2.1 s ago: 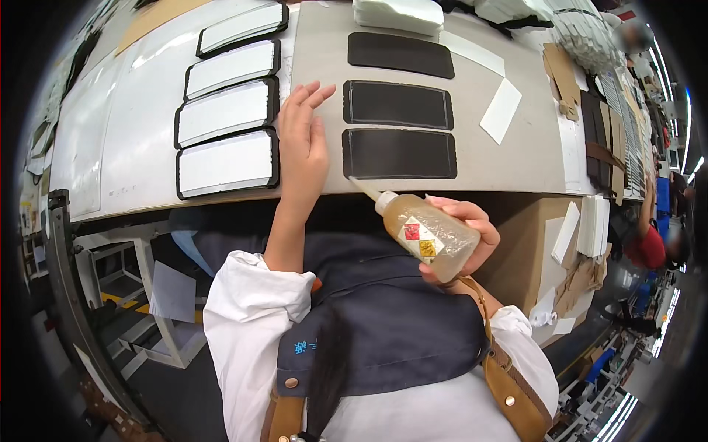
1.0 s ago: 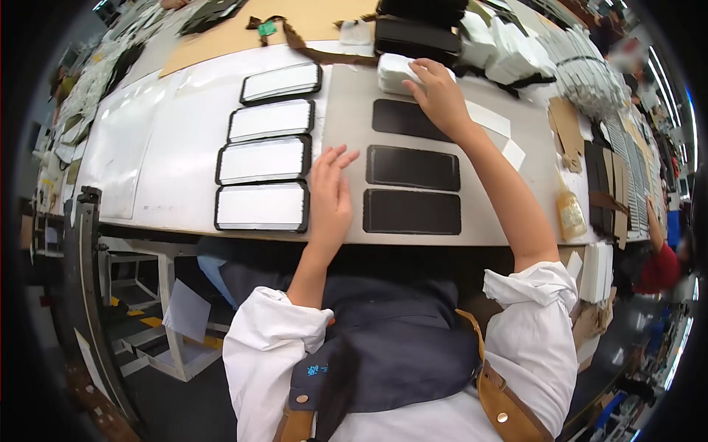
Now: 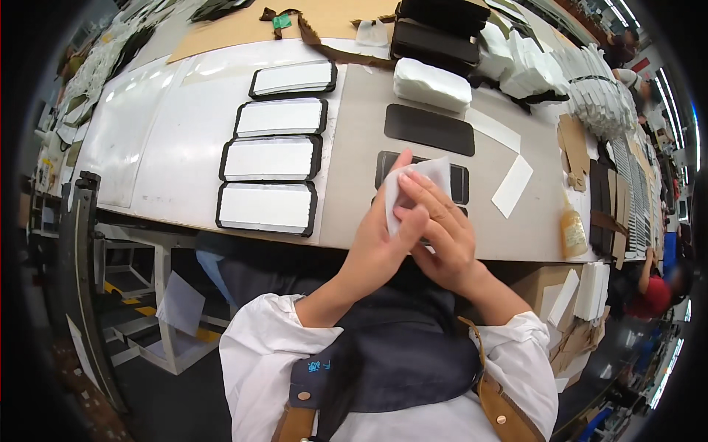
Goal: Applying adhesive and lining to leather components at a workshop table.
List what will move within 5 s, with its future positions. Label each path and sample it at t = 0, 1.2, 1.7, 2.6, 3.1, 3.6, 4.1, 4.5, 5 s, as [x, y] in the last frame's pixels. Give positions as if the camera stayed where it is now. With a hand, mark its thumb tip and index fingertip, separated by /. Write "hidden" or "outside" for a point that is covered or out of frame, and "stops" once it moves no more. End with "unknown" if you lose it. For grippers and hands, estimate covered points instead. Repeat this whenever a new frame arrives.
thin translucent white lining sheet: [418, 188] [421, 224] stops
thin translucent white lining sheet: hidden hidden hidden hidden hidden [429, 79] [417, 74] [535, 71] [453, 175]
left hand: [420, 207]/[410, 158] [385, 225]/[368, 223] [386, 224]/[370, 222] [376, 215]/[369, 209] [417, 266]/[417, 210] [376, 194]/[359, 156] [360, 187]/[360, 164] [374, 185]/[374, 161] [442, 170]/[452, 163]
right hand: [403, 229]/[408, 211] [443, 232]/[464, 225] [442, 231]/[464, 228] [456, 224]/[467, 221] [414, 270]/[434, 216] [466, 137]/[466, 113] [421, 75]/[427, 76] [553, 80]/[548, 81] [476, 198]/[503, 159]

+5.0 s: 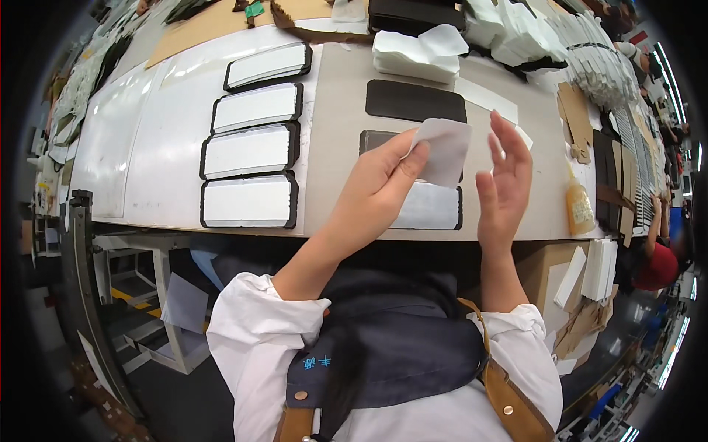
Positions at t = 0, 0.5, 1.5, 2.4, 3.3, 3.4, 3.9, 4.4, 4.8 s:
thin translucent white lining sheet: [440, 151] [428, 153] [413, 157] stops
stiff white card strip: [488, 101] [488, 101] [488, 101] [488, 101] [488, 101] [488, 101] [488, 101] [488, 101] [472, 125]
stiff white card strip: [522, 140] [522, 140] [522, 140] [522, 140] [522, 140] [522, 140] [507, 158] [526, 150] [522, 174]
left hand: [427, 146]/[441, 138] [389, 155]/[372, 162] [379, 159]/[357, 159] [372, 154]/[358, 155] [405, 189]/[381, 134] [413, 191]/[388, 135] [441, 201]/[425, 148] [389, 181]/[358, 131] [440, 194]/[419, 125]
right hand: [470, 176]/[499, 132] [453, 169]/[461, 163] [437, 169]/[457, 163] [452, 163]/[463, 166] [445, 200]/[472, 148] [474, 194]/[499, 152] [507, 190]/[508, 164] [548, 176]/[554, 154] [580, 189]/[597, 170]

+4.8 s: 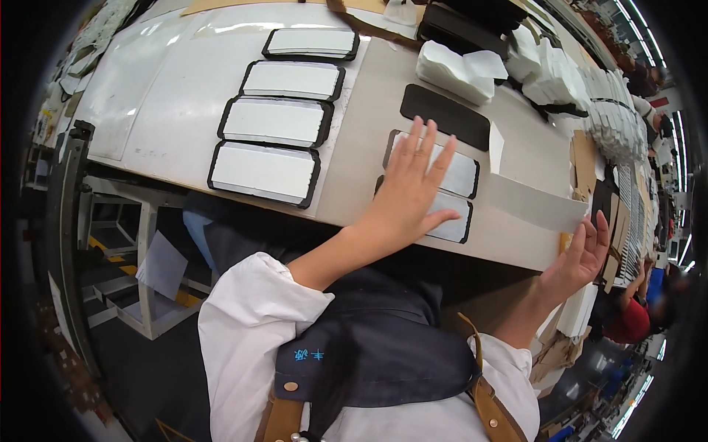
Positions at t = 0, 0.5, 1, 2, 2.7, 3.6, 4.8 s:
stiff white card strip: [496, 149] [495, 160] [448, 104] [443, 155] [431, 205] [424, 208] [423, 208]
stiff white card strip: [537, 203] [588, 235] [592, 222] [529, 195] stops
left hand: [455, 206]/[453, 137] [481, 162]/[487, 156] [432, 102]/[431, 93] [434, 156]/[434, 140] [368, 184]/[370, 168] [367, 199]/[370, 187] [370, 204]/[378, 187]
right hand: [580, 227]/[598, 214] [615, 261]/[624, 259] [607, 250]/[608, 249] [463, 194]/[490, 154] [450, 224]/[463, 185] [439, 233]/[447, 194] [438, 233]/[447, 196]

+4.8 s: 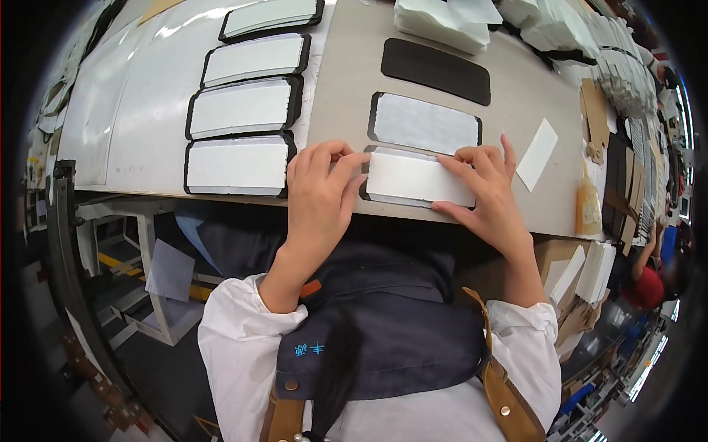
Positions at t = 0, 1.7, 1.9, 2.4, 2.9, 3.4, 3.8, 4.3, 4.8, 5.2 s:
stiff white card strip: [537, 155] [537, 155] [537, 155] [537, 155] [539, 153] [498, 167] [439, 162] [430, 123] stops
left hand: [359, 180]/[365, 160] [364, 186]/[368, 161] [365, 186]/[369, 161] [391, 228]/[390, 163] [423, 238]/[442, 183] [417, 173]/[394, 114] [407, 154]/[401, 154] [365, 129]/[364, 103] [364, 131]/[366, 105] [360, 126]/[370, 101]
right hand: [441, 204]/[447, 162] [472, 187]/[470, 170] [473, 189]/[478, 160] [428, 235]/[456, 180] [530, 185]/[533, 164] [550, 181]/[555, 178] [456, 185]/[481, 128] [444, 147]/[454, 109] [439, 147]/[447, 110] [439, 146]/[448, 109]

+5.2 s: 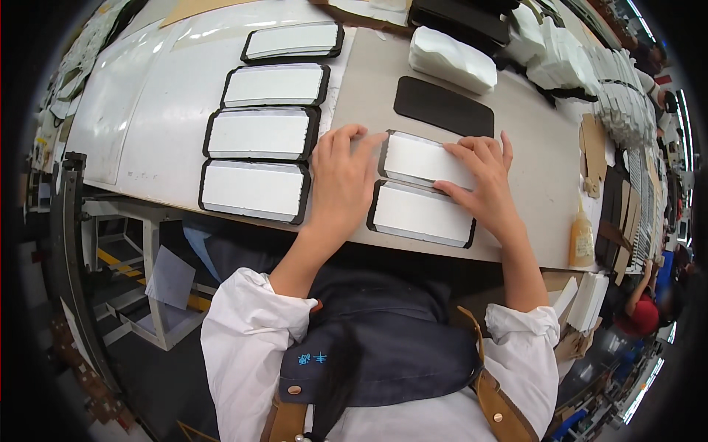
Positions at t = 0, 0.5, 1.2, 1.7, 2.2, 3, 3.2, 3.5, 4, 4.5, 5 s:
black leather panel: [421, 214] [421, 214] [421, 214] [421, 214] [421, 214] [421, 214] [424, 215] [426, 216] [295, 200] [253, 188] [251, 189]
black leather panel: [429, 161] [429, 161] [429, 161] [429, 161] [429, 161] [429, 161] [431, 163] [439, 161] [436, 160] [397, 119] [260, 130]
stiff white card strip: [423, 213] [423, 213] [423, 213] [423, 213] [423, 213] [423, 213] [424, 215] [426, 216] [295, 200] [252, 189] [251, 188]
stiff white card strip: [431, 160] [430, 160] [434, 164] [433, 164] [432, 165] [432, 165] [431, 162] [438, 161] [435, 160] [396, 119] [259, 129]
left hand: [370, 161]/[381, 138] [374, 164]/[385, 140] [380, 166]/[387, 145] [378, 165]/[388, 144] [387, 169]/[392, 142] [407, 189]/[398, 148] [378, 183]/[371, 167] [395, 181]/[381, 164] [256, 183]/[224, 140] [211, 164]/[180, 144] [180, 174]/[174, 159]
right hand: [442, 183]/[452, 149] [441, 183]/[452, 149] [473, 170]/[476, 154] [474, 170]/[475, 160] [472, 180]/[484, 146] [465, 200]/[483, 154] [484, 161]/[487, 153] [486, 153]/[491, 147] [497, 147]/[486, 144] [452, 125]/[453, 115] [298, 118]/[307, 103]

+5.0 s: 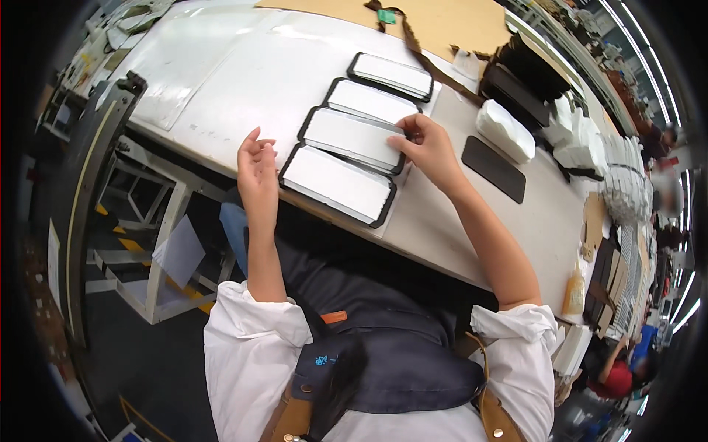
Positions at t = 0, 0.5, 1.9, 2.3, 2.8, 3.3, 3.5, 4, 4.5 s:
black leather panel: [493, 169] [488, 165] [482, 200] [472, 237] [472, 242] stops
left hand: [264, 147]/[258, 131] [364, 201]/[369, 185] [448, 212]/[457, 203] [451, 220]/[463, 201] [448, 235]/[461, 216] [444, 236]/[460, 216] [438, 241]/[453, 218] [444, 243]/[456, 211] [388, 237]/[403, 230]
right hand: [389, 141]/[397, 132] [488, 184]/[499, 170] [491, 219]/[498, 218] [481, 256]/[489, 253] [477, 257]/[493, 235] [450, 259]/[488, 209] [450, 258]/[485, 212] [516, 261]/[553, 239] [502, 288]/[537, 278]

